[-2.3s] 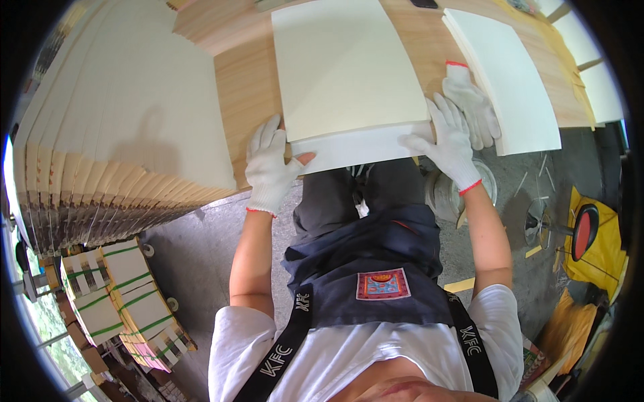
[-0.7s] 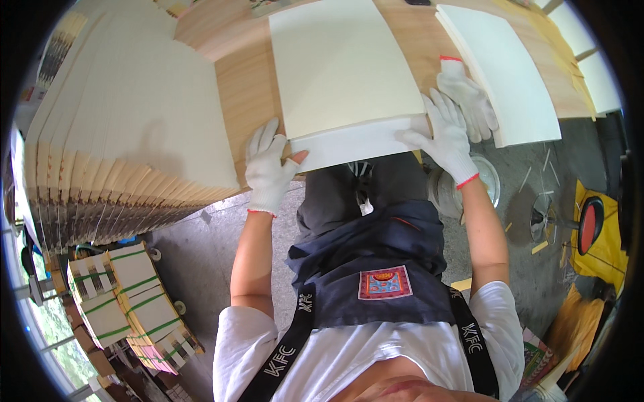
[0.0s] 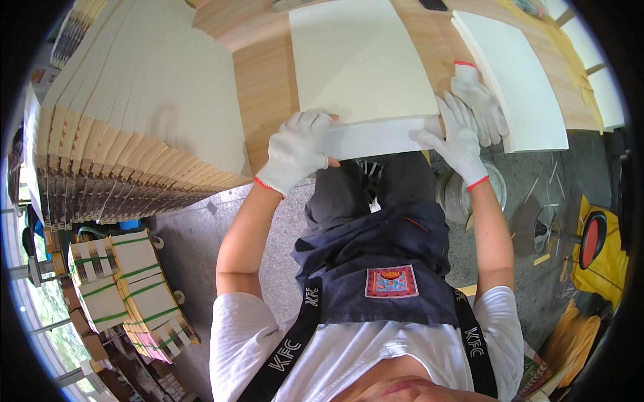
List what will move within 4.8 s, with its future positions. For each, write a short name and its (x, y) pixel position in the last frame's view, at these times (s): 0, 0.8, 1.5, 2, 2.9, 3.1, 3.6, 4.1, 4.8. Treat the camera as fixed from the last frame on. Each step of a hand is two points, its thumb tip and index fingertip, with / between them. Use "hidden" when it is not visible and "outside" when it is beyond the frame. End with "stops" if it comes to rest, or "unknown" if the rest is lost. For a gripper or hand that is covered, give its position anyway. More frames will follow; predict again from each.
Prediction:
stack of cream paper sheets: (359, 60) (362, 57) (359, 63) (363, 58) (369, 51) (361, 41) (361, 52) (362, 53) (336, 39)
loose white glove with red cuff: (479, 103) (479, 103) (479, 103) (481, 92) (306, 140) (299, 141) (458, 95) (471, 85) (471, 85)
printed paper spine strip: (372, 138) (365, 111) (361, 111) (365, 114) (383, 114) (366, 112) (376, 111) (365, 104) (350, 74)
left hand: (331, 161)/(333, 122) (320, 116)/(320, 112) (324, 112)/(321, 88) (328, 103)/(398, 113) (380, 114)/(398, 103) (352, 98)/(396, 107) (362, 100)/(393, 102) (307, 122)/(313, 118) (277, 75)/(282, 68)
right hand: (419, 134)/(441, 97) (408, 111)/(414, 102) (403, 104)/(413, 100) (434, 86)/(435, 77) (315, 144)/(305, 128) (305, 140)/(294, 128) (453, 96)/(448, 87) (434, 116)/(417, 99) (409, 44)/(391, 47)

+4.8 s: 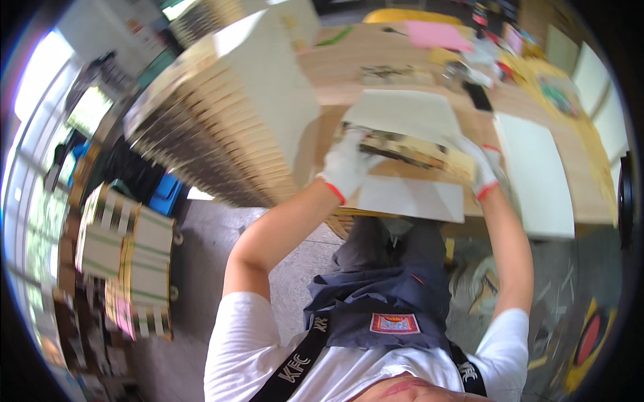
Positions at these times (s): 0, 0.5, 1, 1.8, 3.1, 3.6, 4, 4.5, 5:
stack of cream paper sheets: (404, 121) (210, 13) (197, 51) (171, 63) stops
stack of cream paper sheets: hidden hidden hidden hidden (548, 183) (540, 181) (536, 168) (495, 155) (417, 143)
printed paper spine strip: (408, 151) (228, 54) (205, 62) hidden hidden hidden hidden hidden hidden
left hand: (359, 133)/(363, 130) (125, 91)/(139, 73) (141, 105)/(149, 112) (475, 183)/(478, 179) (524, 208)/(515, 222) (517, 193)/(516, 193) (516, 174)/(519, 179) (462, 144)/(459, 135) (369, 158)/(370, 154)
right hand: (455, 137)/(442, 137) outside (249, 20)/(273, 34) (414, 231)/(412, 236) (519, 250)/(530, 233) (530, 251)/(538, 229) (585, 224)/(569, 224) (537, 205)/(535, 201) (459, 172)/(460, 176)

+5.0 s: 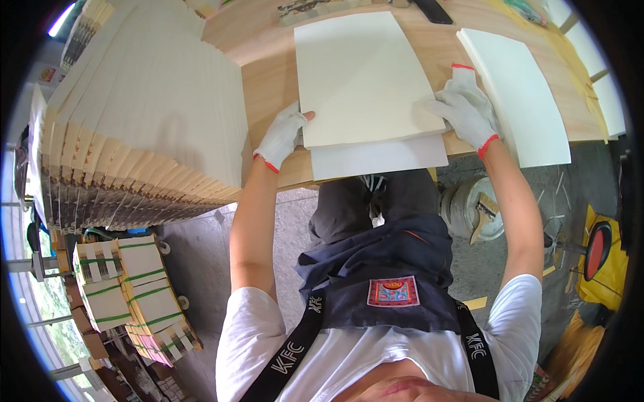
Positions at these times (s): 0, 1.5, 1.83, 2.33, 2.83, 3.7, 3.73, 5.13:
printed paper spine strip: (377, 157) (377, 157) (377, 157) (377, 155) (380, 152) (372, 138) (372, 135) (370, 123)
left hand: (310, 112)/(311, 105) (322, 162)/(305, 132) (320, 162)/(304, 131) (341, 180)/(342, 143) (336, 173)/(341, 145) (332, 144)/(327, 141) (333, 140)/(327, 137) (342, 130)/(326, 129)
right hand: (427, 103)/(428, 105) (421, 147)/(444, 113) (421, 147)/(442, 112) (420, 146)/(441, 111) (446, 132)/(452, 108) (411, 128)/(418, 126) (410, 127)/(418, 127) (407, 120)/(417, 110)

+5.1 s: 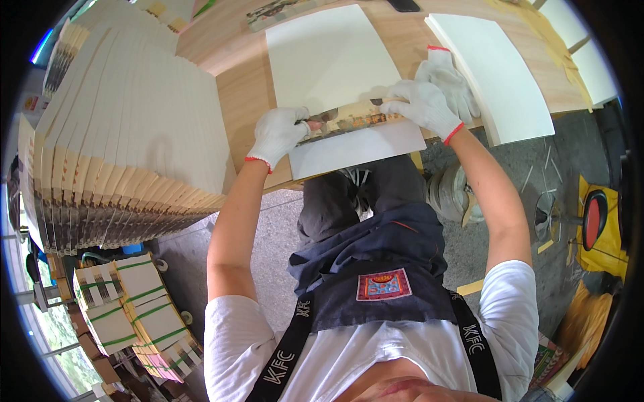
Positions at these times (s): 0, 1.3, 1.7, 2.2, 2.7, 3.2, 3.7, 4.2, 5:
stack of cream paper sheets: (332, 66) (333, 52) (325, 52) (327, 51) (328, 63) (333, 62) (309, 52) hidden hidden
loose white glove with red cuff: (447, 80) (431, 85) (331, 148) (328, 148) (450, 82) stops
printed paper spine strip: (347, 118) (347, 123) (351, 125) (347, 124) (338, 119) (344, 114) (330, 89) (29, 139) (19, 164)
left hand: (319, 126)/(303, 128) (315, 116)/(374, 116) (329, 115)/(378, 108) (323, 115)/(382, 109) (357, 133)/(374, 116) (294, 125)/(295, 122) (257, 98)/(259, 91) unknown
right hand: (383, 110)/(392, 99) (430, 95)/(422, 81) (344, 145)/(329, 140) (338, 143)/(326, 138) (414, 110)/(399, 92) (411, 111)/(397, 93) (379, 48)/(359, 54) unknown

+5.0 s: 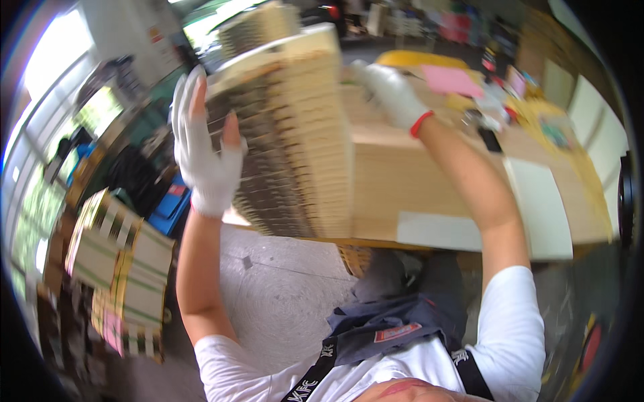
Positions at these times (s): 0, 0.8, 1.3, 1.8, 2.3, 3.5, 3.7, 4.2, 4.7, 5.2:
stack of cream paper sheets: hidden hidden (544, 212) (543, 212) (544, 212) (534, 204) (524, 202) (436, 180) stops
left hand: (232, 118)/(207, 80) (516, 233)/(518, 239) (518, 222)/(521, 228) (512, 238)/(514, 234) (520, 224)/(522, 222) (514, 191)/(514, 197) (505, 189)/(503, 186) (395, 189)/(393, 181) (391, 228)/(381, 208) (390, 238)/(383, 214)
right hand: (353, 72)/(353, 90) (472, 273)/(464, 280) (497, 273)/(487, 279) (509, 276)/(500, 280) (525, 268)/(529, 258) (561, 232)/(554, 231) (554, 234)/(549, 231) (478, 196)/(473, 197) (474, 223)/(484, 211) (463, 239)/(479, 215)

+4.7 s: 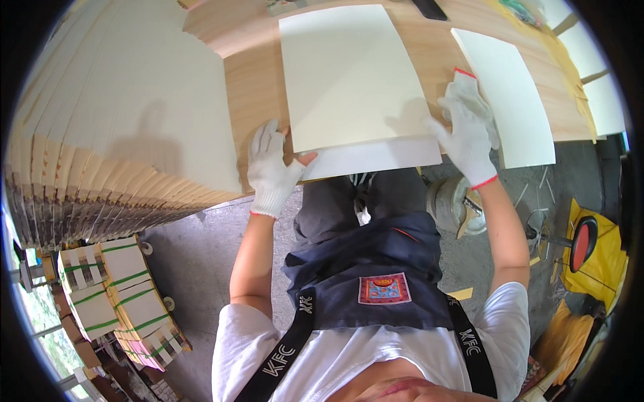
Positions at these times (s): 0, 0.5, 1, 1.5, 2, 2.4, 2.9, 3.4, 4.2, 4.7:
left hand: (307, 150)/(284, 128) (310, 162)/(291, 135) (313, 162)/(292, 133) (305, 96)/(287, 96) (308, 155)/(291, 130) (308, 156)/(292, 132) (307, 156)/(297, 128) (308, 156)/(291, 138) (426, 160)/(425, 142) (425, 155)/(430, 140)
right hand: (427, 123)/(442, 103) (415, 144)/(434, 109) (417, 144)/(438, 107) (416, 138)/(435, 102) (414, 147)/(436, 106) (413, 148)/(434, 106) (412, 146)/(432, 104) (413, 146)/(437, 106) (453, 122)/(452, 104) (448, 126)/(449, 104)

